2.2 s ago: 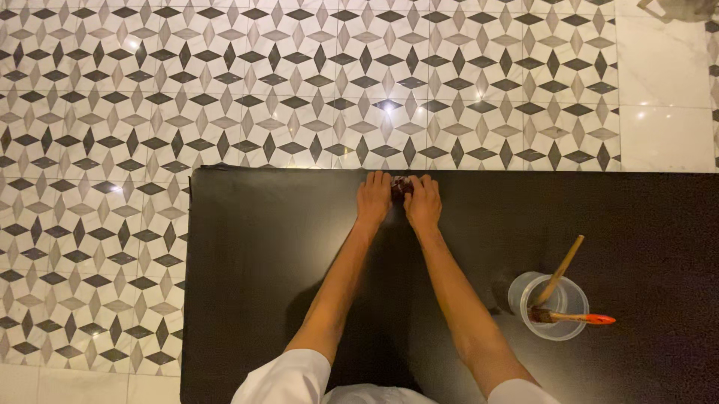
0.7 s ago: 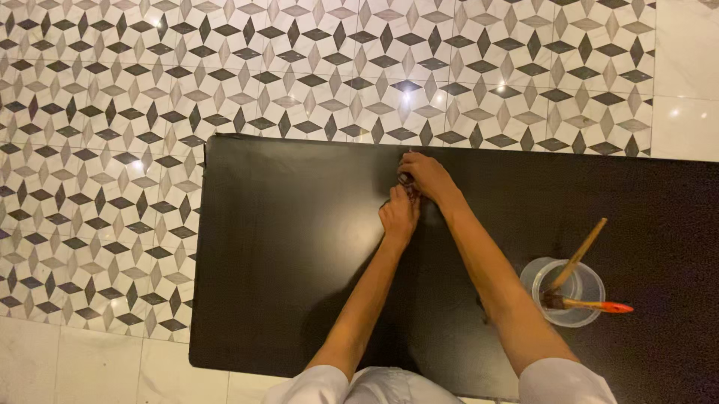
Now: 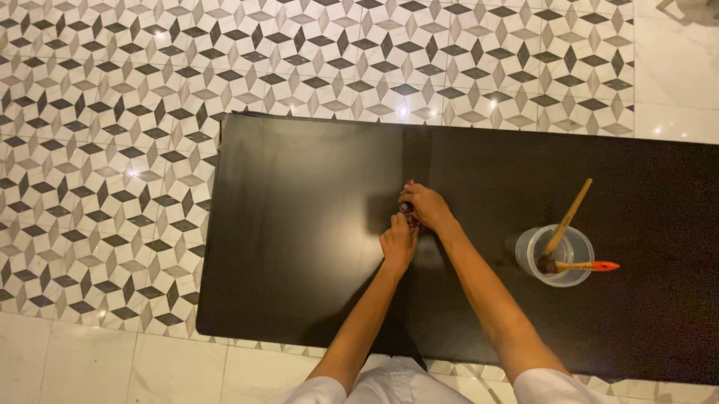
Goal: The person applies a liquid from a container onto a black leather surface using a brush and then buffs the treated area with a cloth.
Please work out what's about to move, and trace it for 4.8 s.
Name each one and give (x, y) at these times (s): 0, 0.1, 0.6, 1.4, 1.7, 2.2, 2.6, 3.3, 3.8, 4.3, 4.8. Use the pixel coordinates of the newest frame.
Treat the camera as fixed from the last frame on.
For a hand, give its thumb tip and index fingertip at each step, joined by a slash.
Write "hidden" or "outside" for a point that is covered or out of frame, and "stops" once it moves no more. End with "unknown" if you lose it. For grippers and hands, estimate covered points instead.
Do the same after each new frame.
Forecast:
maroon plaid cloth: (409, 214) (408, 227) (403, 282) (392, 352) (388, 369) (388, 378) (389, 383) (380, 375) (378, 353) (388, 316) (398, 278)
left hand: (416, 228)/(403, 220) (415, 240)/(401, 232) (412, 293)/(397, 288) (398, 364)/(386, 356) (387, 379)/(378, 368) (380, 384)/(375, 373) (376, 388)/(379, 375) (366, 376)/(372, 366) (364, 349)/(369, 342) (375, 314)/(382, 303) (386, 276)/(391, 267)
right hand: (411, 205)/(401, 200) (410, 217)/(400, 211) (408, 278)/(398, 270) (402, 350)/(391, 341) (395, 370)/(388, 357) (396, 387)/(398, 372) (396, 395)/(402, 379) (389, 386)/(393, 371) (385, 366)/(393, 350) (395, 333)/(404, 316) (405, 291)/(414, 275)

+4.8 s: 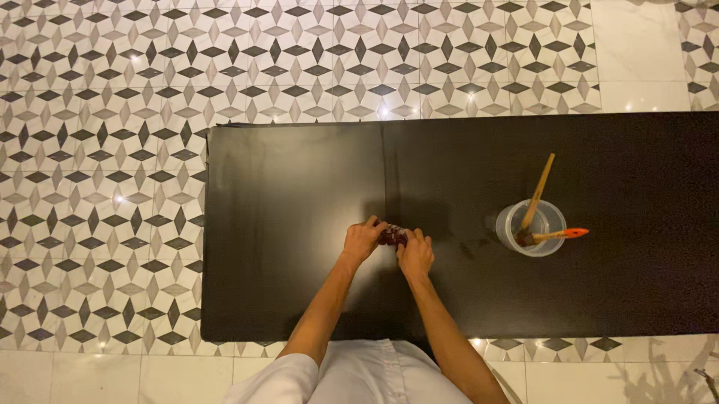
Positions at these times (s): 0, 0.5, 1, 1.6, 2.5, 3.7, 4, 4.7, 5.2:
maroon plaid cloth: (392, 236) (397, 193) (398, 152) (399, 124) (408, 137) (401, 253) (399, 281) (394, 341) (391, 368)
left hand: (381, 237)/(384, 227) (386, 193)/(387, 184) (386, 152)/(390, 144) (386, 120)/(393, 111) (407, 124)/(408, 123) (398, 237)/(400, 233) (396, 264)/(395, 260) (392, 322)/(393, 318) (390, 356)/(390, 347)
right hand: (400, 246)/(407, 230) (404, 202)/(410, 187) (406, 160)/(411, 146) (402, 137)/(411, 124) (400, 145)/(413, 144) (395, 264)/(406, 258) (392, 293)/(403, 288) (383, 353)/(397, 348) (382, 376)/(394, 372)

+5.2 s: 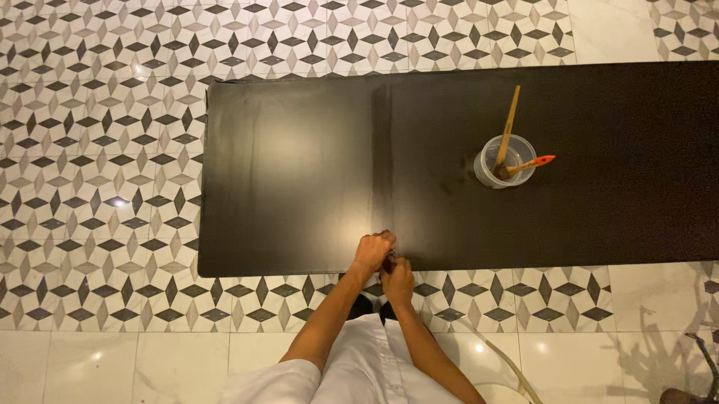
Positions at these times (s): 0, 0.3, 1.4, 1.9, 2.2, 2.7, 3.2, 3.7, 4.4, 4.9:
maroon plaid cloth: (390, 260) (393, 266) (390, 267) (384, 238) (386, 212) (386, 165) (387, 127) (389, 94) (380, 71) (375, 73)
left hand: (389, 252)/(388, 243) (392, 252)/(386, 249) (377, 267)/(380, 258) (369, 238)/(372, 227) (371, 216)/(374, 203) (374, 171)/(375, 159) (375, 132)/(376, 122) (379, 100)/(378, 89) (385, 83)/(374, 80) (384, 81)/(372, 83)
right hand: (381, 266)/(392, 263) (389, 274)/(397, 272) (399, 277)/(401, 262) (393, 247)/(395, 232) (393, 223)/(396, 207) (395, 175)/(398, 161) (395, 134)/(397, 124) (397, 101)/(399, 88) (386, 61)/(378, 54) (380, 66)/(371, 60)

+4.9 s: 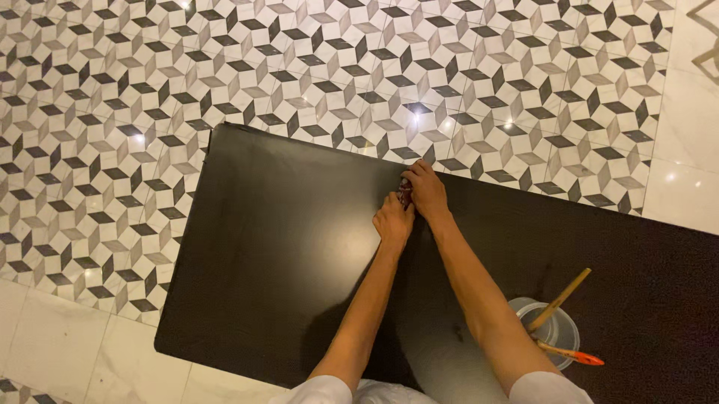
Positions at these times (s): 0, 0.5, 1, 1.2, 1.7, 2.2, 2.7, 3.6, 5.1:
maroon plaid cloth: (404, 192) (397, 226) (390, 284) (385, 319) outside outside outside outside outside
orange-tipped paintbrush: (565, 352) (565, 352) (565, 352) (565, 352) (565, 352) (565, 352) (565, 352) (565, 352) (512, 336)
left hand: (413, 205)/(397, 201) (405, 224)/(390, 222) (401, 254)/(387, 251) (398, 275)/(384, 272) (388, 342)/(374, 339) outside outside outside outside/(480, 395)
right hand: (413, 186)/(404, 175) (405, 203)/(397, 195) (402, 238)/(393, 226) (399, 256)/(390, 245) (389, 322)/(380, 312) (374, 390)/(369, 379) outside outside (551, 391)/(561, 372)

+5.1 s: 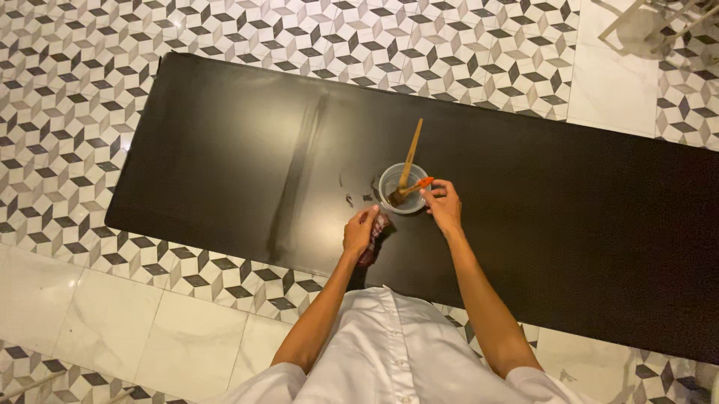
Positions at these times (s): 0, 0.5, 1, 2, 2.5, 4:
maroon plaid cloth: (374, 236) (395, 229) stops
orange-tipped paintbrush: (411, 190) (416, 185) (413, 188) (434, 191) (432, 197) (443, 203)
left hand: (374, 208)/(373, 213) (389, 213)/(385, 214) (392, 207)/(386, 212) (392, 205)/(378, 188) (391, 203)/(372, 188) (392, 200)/(372, 183)
right hand: (422, 191)/(433, 183) (419, 181)/(431, 180) (419, 181)/(432, 172) (455, 196)/(446, 192) (455, 204)/(447, 200) (457, 209)/(454, 204)

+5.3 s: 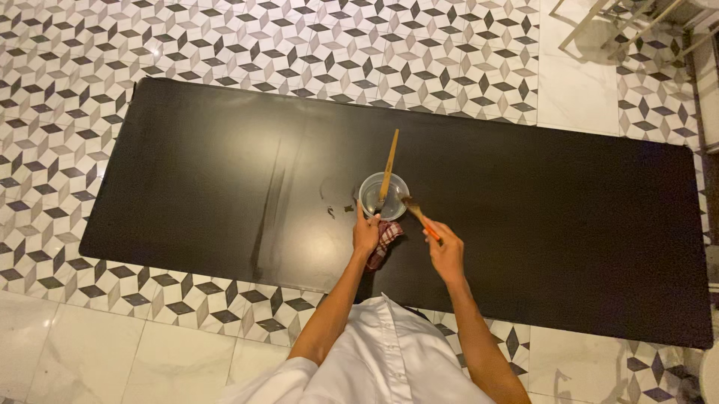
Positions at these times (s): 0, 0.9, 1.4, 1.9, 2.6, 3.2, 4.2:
maroon plaid cloth: (384, 242) (384, 242) (384, 242) (384, 242) (363, 217) (350, 205) (344, 200)
orange-tipped paintbrush: (421, 219) (428, 232) (446, 219) (423, 172) (367, 88) (319, 61) (308, 84)
clear plastic container: (384, 195) (391, 195) (395, 197) (404, 197) (413, 181) stops
left hand: (377, 214)/(357, 199) (385, 215)/(365, 197) (392, 217)/(368, 195) (398, 217)/(379, 195) (359, 204)/(355, 207) (350, 202)/(348, 210) (346, 198)/(346, 202)
right hand: (428, 235)/(426, 217) (440, 252)/(435, 238) (455, 236)/(459, 222) (445, 182)/(441, 174) (384, 86)/(377, 83) (326, 63)/(323, 56) (312, 88)/(309, 81)

